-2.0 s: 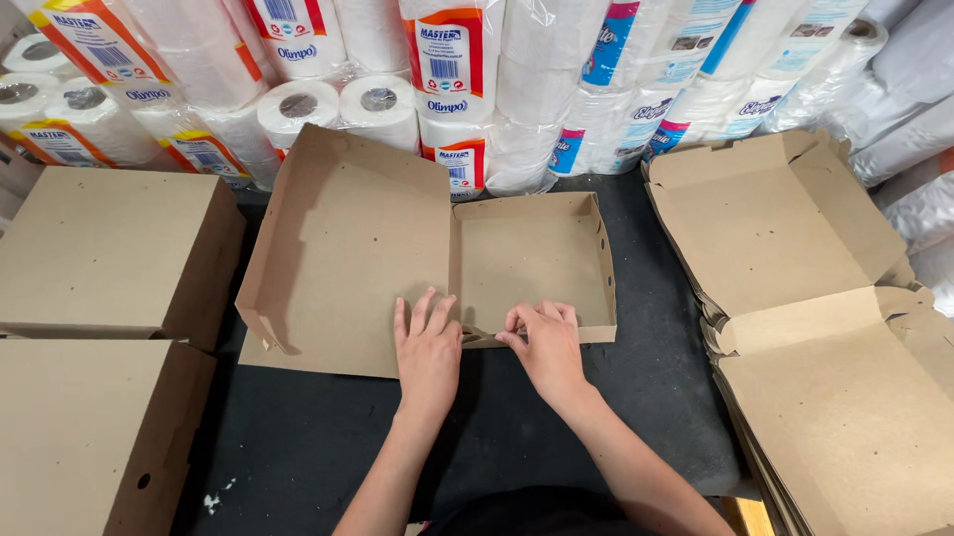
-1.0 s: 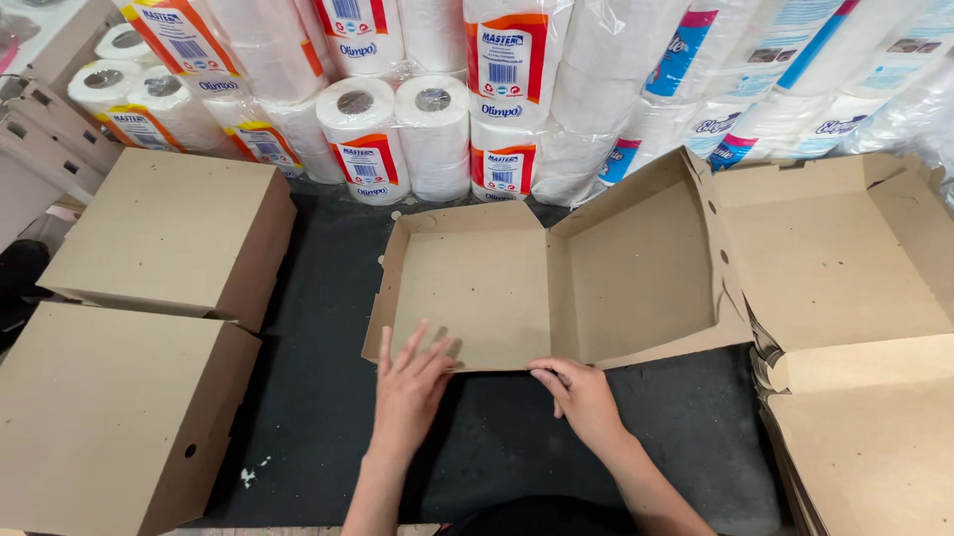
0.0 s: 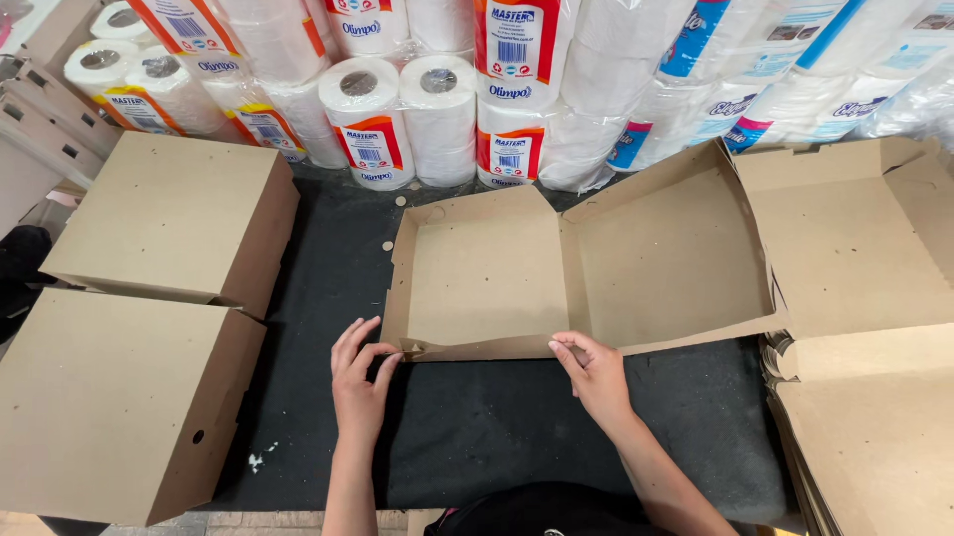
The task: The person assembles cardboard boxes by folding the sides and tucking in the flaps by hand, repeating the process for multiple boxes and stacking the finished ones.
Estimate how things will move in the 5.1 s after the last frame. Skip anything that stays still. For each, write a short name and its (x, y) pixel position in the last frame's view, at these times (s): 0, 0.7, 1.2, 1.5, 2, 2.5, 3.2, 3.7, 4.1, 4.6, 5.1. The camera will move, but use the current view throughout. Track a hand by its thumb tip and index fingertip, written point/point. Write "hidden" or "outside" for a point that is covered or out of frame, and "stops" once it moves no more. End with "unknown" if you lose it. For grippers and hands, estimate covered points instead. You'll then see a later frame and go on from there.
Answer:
brown cardboard box: (566, 275) (571, 276) (574, 275) (573, 274) (579, 275) (583, 277) (509, 279) (601, 288) (563, 287) (557, 291) (547, 298)
left hand: (395, 353)/(396, 353) (419, 348)/(417, 349) (410, 343)/(409, 343) (416, 343)/(417, 345) (410, 354)/(414, 334) (421, 366)/(425, 341) (349, 253)/(319, 225) (488, 335)/(519, 277) (474, 361)/(468, 308) (463, 355)/(480, 330) (456, 357)/(452, 325)
right hand: (554, 347)/(550, 345) (562, 349)/(555, 345) (566, 347)/(559, 343) (562, 348)/(554, 345) (571, 346)/(561, 343) (574, 346)/(564, 342) (701, 343)/(692, 325) (686, 351)/(684, 326) (681, 355)/(658, 323) (648, 354)/(635, 335) (624, 355)/(618, 345)

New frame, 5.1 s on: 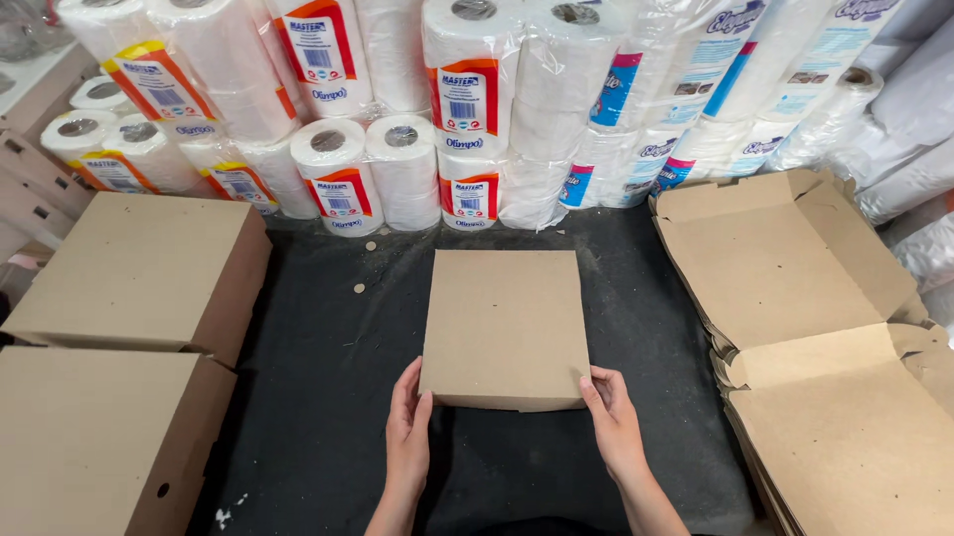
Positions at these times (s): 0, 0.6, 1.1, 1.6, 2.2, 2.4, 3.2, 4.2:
brown cardboard box: (505, 328) (295, 411) outside (93, 259) (146, 236) (137, 238) (114, 264) hidden
left hand: (425, 393)/(420, 363) outside/(283, 519) outside outside outside outside (368, 477)/(338, 452) outside
right hand: (585, 380)/(581, 371) (460, 370)/(448, 350) (281, 453)/(292, 394) (210, 212)/(227, 207) (198, 191)/(236, 190) (218, 223)/(232, 203) (590, 407)/(573, 384) outside

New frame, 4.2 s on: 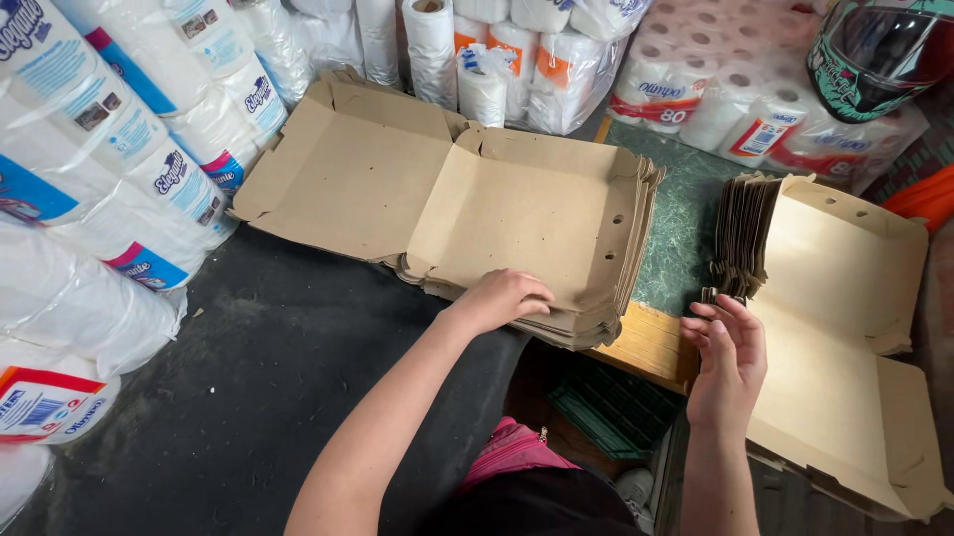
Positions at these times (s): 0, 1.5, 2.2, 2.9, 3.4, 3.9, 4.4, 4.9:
brown cardboard box: (440, 208) (446, 210) (442, 206) (442, 200) (438, 198) (425, 205) (184, 364) (91, 455)
left hand: (547, 325)/(551, 308) (535, 332)/(539, 308) (536, 329)/(542, 311) (554, 272)/(550, 270) (329, 219)/(285, 212) (269, 238)/(280, 228) outside outside
right hand: (719, 324)/(728, 299) (669, 278)/(658, 256) (658, 291)/(648, 271) (653, 208)/(623, 211) (628, 226)/(629, 177) (648, 284)/(653, 213) (427, 385)/(426, 397) (348, 507)/(357, 531)

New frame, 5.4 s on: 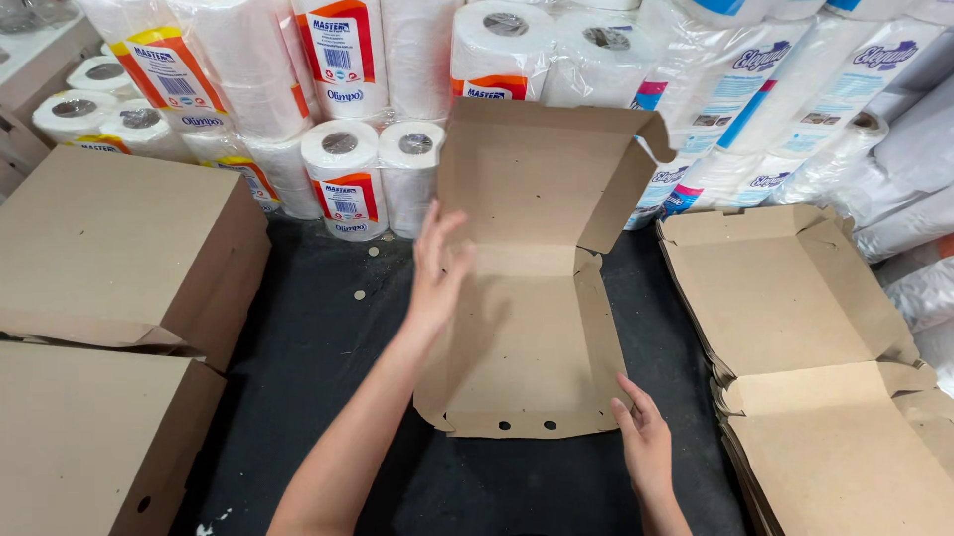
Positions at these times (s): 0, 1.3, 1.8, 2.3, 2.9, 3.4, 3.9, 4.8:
brown cardboard box: (519, 265) (513, 259) (511, 258) (512, 259) (513, 259) (509, 259) (511, 260) (506, 292)
left hand: (462, 246)/(455, 219) (522, 445)/(525, 410) (521, 444)/(522, 393) (520, 444)/(522, 392) (423, 406)/(417, 376) (430, 396)/(430, 395) (460, 391)/(459, 393) (370, 398)/(369, 392)
right hand: (616, 402)/(617, 379) (612, 404)/(605, 401) (588, 400)/(591, 390) (582, 397)/(589, 399) (474, 408)/(480, 398) (484, 384)/(485, 387) (483, 388)/(481, 387) (583, 290)/(628, 260)

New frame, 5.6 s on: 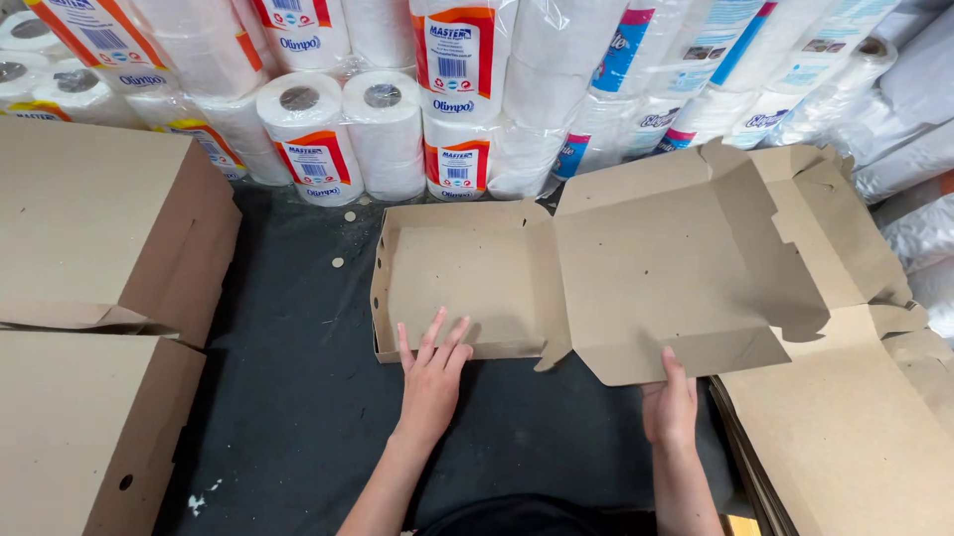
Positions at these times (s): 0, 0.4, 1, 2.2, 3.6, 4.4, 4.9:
brown cardboard box: (559, 283) (559, 282) (547, 277) (432, 307) (429, 302) (452, 313) (457, 287)
left hand: (457, 358)/(468, 365) (466, 362)/(470, 363) (469, 364)/(472, 357) (349, 395)/(355, 398) (466, 372)/(461, 362) (490, 189)/(452, 132) (472, 120)/(477, 130)
right hand: (671, 357)/(680, 340) (565, 361)/(560, 354) (546, 345)/(552, 331) (594, 391)/(656, 328) (588, 372)/(595, 377) (643, 328)/(651, 283) (695, 339)/(758, 279)

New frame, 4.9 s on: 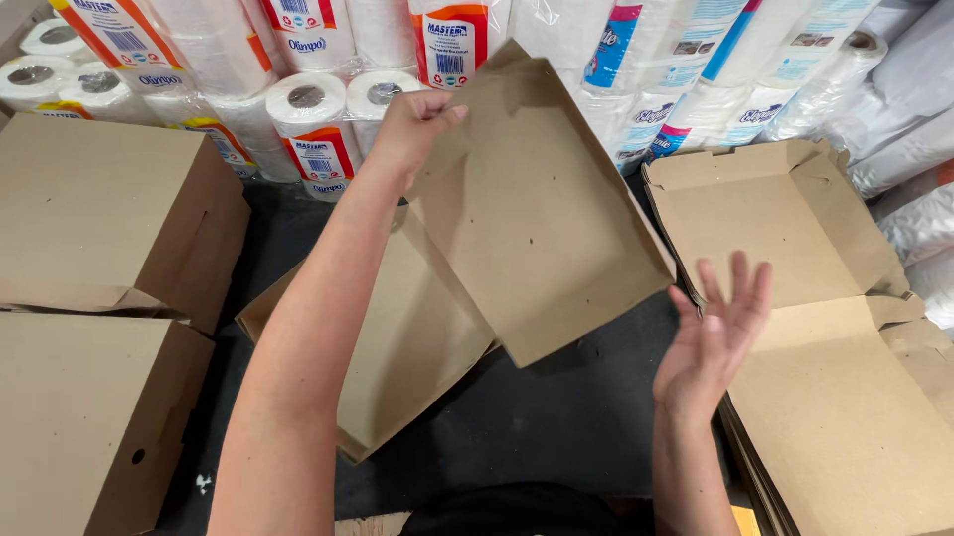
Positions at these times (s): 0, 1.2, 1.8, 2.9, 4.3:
brown cardboard box: (455, 275) (434, 253) (435, 270) (445, 278) (465, 271)
left hand: (468, 115)/(473, 124) (247, 299)/(222, 295) (293, 373)/(279, 374) (445, 351)/(440, 355) (464, 344)/(460, 344)
right hand: (680, 318)/(741, 261) (525, 362)/(515, 335) (513, 366)/(514, 357) (550, 327)/(550, 328) (538, 336)/(539, 341)

